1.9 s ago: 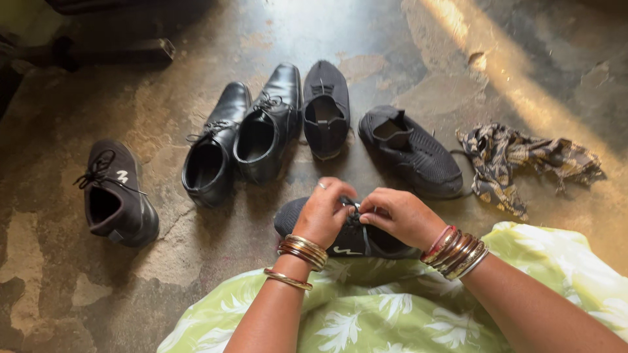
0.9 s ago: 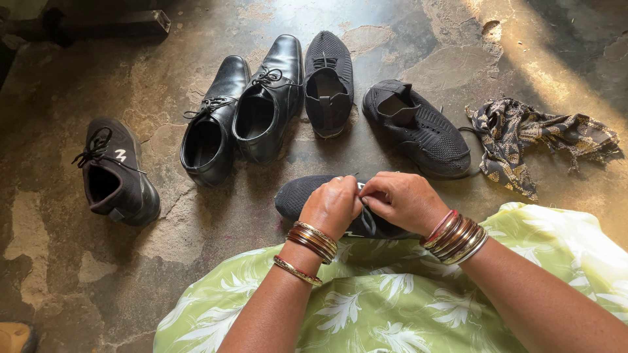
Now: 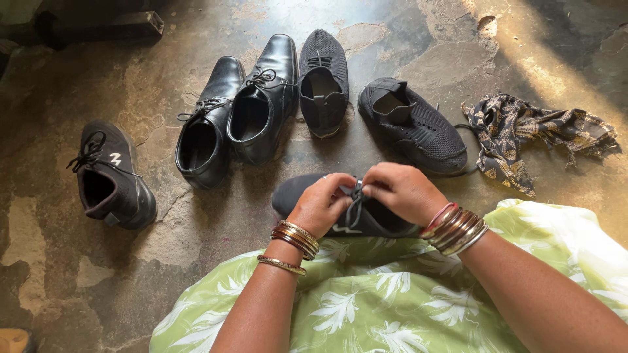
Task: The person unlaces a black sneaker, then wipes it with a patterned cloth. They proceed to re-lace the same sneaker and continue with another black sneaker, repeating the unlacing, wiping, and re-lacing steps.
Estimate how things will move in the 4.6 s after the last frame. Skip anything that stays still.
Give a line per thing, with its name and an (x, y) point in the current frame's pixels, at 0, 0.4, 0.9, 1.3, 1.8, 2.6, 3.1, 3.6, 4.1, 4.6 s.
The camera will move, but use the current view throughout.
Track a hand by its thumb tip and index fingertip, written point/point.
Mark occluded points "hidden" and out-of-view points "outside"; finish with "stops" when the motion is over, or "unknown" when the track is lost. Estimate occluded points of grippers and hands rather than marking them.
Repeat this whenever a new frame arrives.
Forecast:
black shoelace: (355, 198) (362, 188) (363, 192) (362, 196) (365, 193) (362, 191) (360, 186) (356, 186) (359, 188) (356, 183)
left hand: (351, 201)/(353, 184) (353, 215)/(354, 194) (351, 192)/(350, 189) (352, 189)/(348, 186) (357, 189)/(354, 186) (356, 185)/(347, 184) (352, 186)/(349, 182) (349, 186)/(348, 181) (348, 185)/(347, 185) (349, 180)/(347, 184)
right hand: (365, 190)/(367, 184) (372, 177)/(370, 179) (367, 186)/(365, 185) (368, 192)/(365, 186) (368, 193)/(372, 188) (370, 193)/(372, 186) (365, 192)/(367, 185) (359, 195)/(366, 187) (369, 190)/(373, 174) (368, 186)/(371, 186)

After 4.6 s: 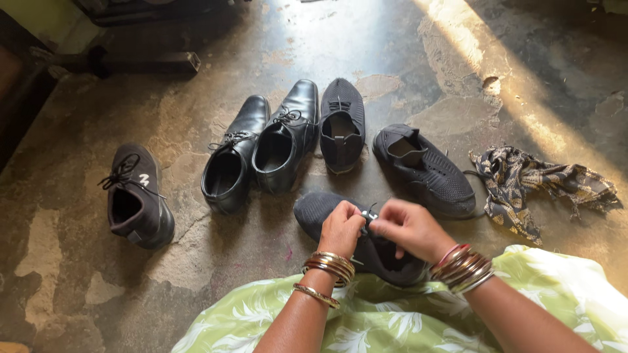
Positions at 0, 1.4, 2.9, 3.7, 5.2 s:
black shoelace: (367, 221) (368, 222) (377, 223) (375, 220) (376, 205)
left hand: (360, 218)/(358, 220) (370, 248)/(361, 209) (371, 241)/(369, 231) (377, 232)/(369, 228) (369, 230)/(363, 225)

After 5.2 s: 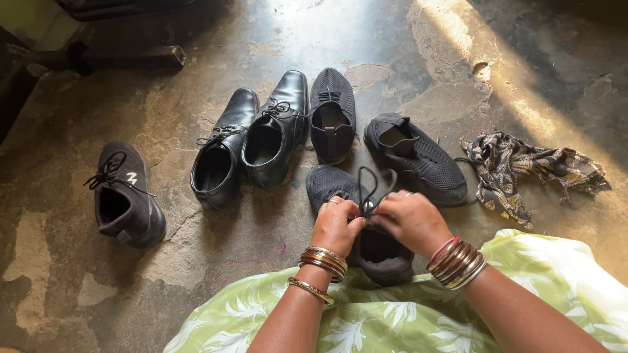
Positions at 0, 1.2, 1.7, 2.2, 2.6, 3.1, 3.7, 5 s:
black sneaker with white logo: (360, 225) (362, 224) (360, 224) (359, 222) (364, 219) (352, 206) (386, 230) (374, 218)
black shoelace: (370, 196) (383, 205) (346, 204) (351, 202) (354, 199) (362, 191) (374, 207) (377, 211)
left hand: (364, 221)/(358, 217) (361, 223)/(353, 221) (318, 198)/(318, 193) (341, 213)/(338, 206) (338, 219)/(331, 220) (340, 205)/(336, 202) (367, 240)/(355, 229) (350, 238)/(338, 198)
right hand: (375, 226)/(379, 216) (419, 168)/(422, 157) (390, 234)/(371, 179) (366, 232)/(369, 206) (389, 206)/(397, 188) (369, 228)/(375, 212) (386, 210)/(368, 198) (405, 200)/(414, 181)

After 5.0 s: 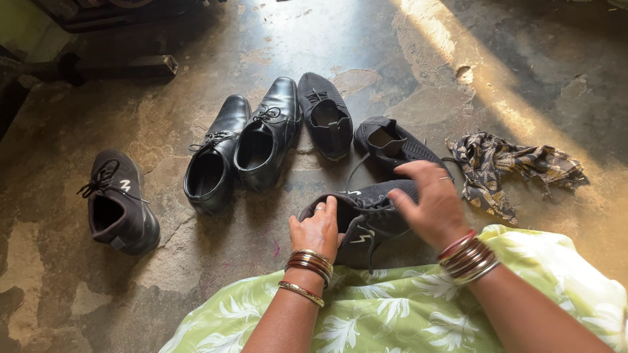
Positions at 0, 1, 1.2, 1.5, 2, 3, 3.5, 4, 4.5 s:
black sneaker with white logo: (365, 216) (365, 221) (363, 221) (359, 223) (360, 218) (363, 232) (365, 232) stops
black shoelace: (367, 208) (364, 209) (365, 215) (361, 216) (361, 207) (353, 221) (385, 213) (370, 210) (374, 221)
left hand: (342, 236)/(329, 197) (342, 204)/(346, 189) (347, 201)/(344, 199) (338, 191)/(333, 190) (354, 227)/(347, 217) (341, 219)/(349, 217) (336, 217)/(345, 217) (335, 219)/(340, 221) (338, 225)/(351, 216)
right hand: (394, 195)/(402, 177) (364, 216)/(368, 198) (370, 213)/(374, 206) (382, 206)/(378, 203) (374, 215)/(361, 206) (361, 219)/(349, 203) (407, 174)/(406, 168) (389, 189)/(388, 190) (378, 206)/(369, 200)

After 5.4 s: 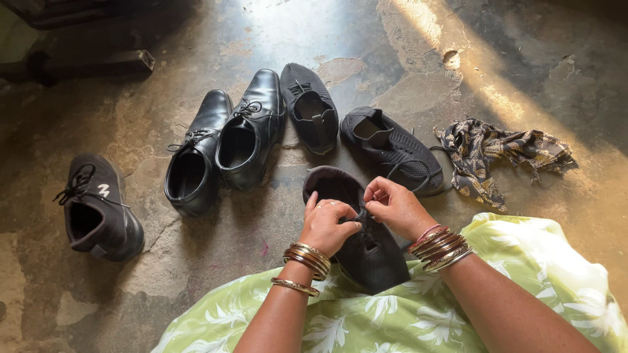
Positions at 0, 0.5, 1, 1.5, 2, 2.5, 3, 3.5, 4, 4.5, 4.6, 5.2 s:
black sneaker with white logo: (356, 230) (359, 227) (358, 226) (350, 227) (351, 219) (352, 221) (350, 221) (350, 218) (355, 219) (349, 223) (349, 220) (346, 219)
black shoelace: (364, 218) (329, 193) (320, 217) (350, 220) (349, 216) (379, 198) (374, 203) (366, 214) (369, 214) (358, 220) (358, 218) (347, 221)
left hand: (360, 225)/(354, 219) (252, 181)/(270, 181) (292, 185)/(288, 187) (333, 221)/(334, 216) (335, 219)/(340, 212) (320, 217)/(325, 215) (322, 218)/(324, 214) (366, 224)/(351, 215) (362, 226)/(360, 220) (347, 218)/(353, 202) (348, 216)/(354, 206) (347, 209)/(352, 197)
right hand: (370, 206)/(370, 201) (377, 202)/(377, 198) (370, 209)/(365, 207) (360, 209)/(361, 202) (367, 208)/(348, 203) (426, 165)/(425, 147) (395, 167)/(396, 166) (360, 200)/(362, 192) (353, 187)/(366, 175) (366, 193)/(374, 187) stops

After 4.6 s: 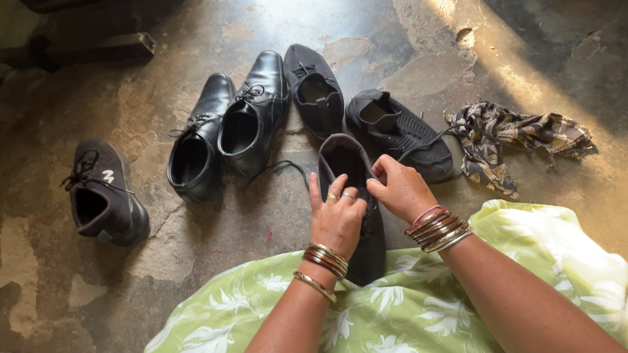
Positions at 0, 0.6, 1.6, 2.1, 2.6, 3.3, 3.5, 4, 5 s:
black sneaker with white logo: (353, 210) (350, 208) (347, 207) (336, 203) (339, 199) (343, 201) (346, 201) (336, 185) (342, 185)
black shoelace: (363, 208) (352, 210) (351, 215) (360, 192) (406, 187) (348, 213) (353, 203) (312, 193) (299, 180)
left hand: (353, 206)/(359, 196) (352, 199)/(357, 186) (329, 194)/(311, 185) (309, 191)/(296, 185) (312, 190)/(299, 184) (328, 191)/(328, 187) (346, 211)/(347, 207) (284, 180)/(283, 181) (333, 193)/(338, 193)
right hand: (370, 182)/(378, 175) (369, 182)/(379, 174) (366, 182)/(359, 176) (407, 173)/(398, 173) (520, 110)/(513, 108) (372, 192)/(364, 183) (371, 190)/(365, 185) (378, 184)/(375, 182) (370, 188)/(367, 185)

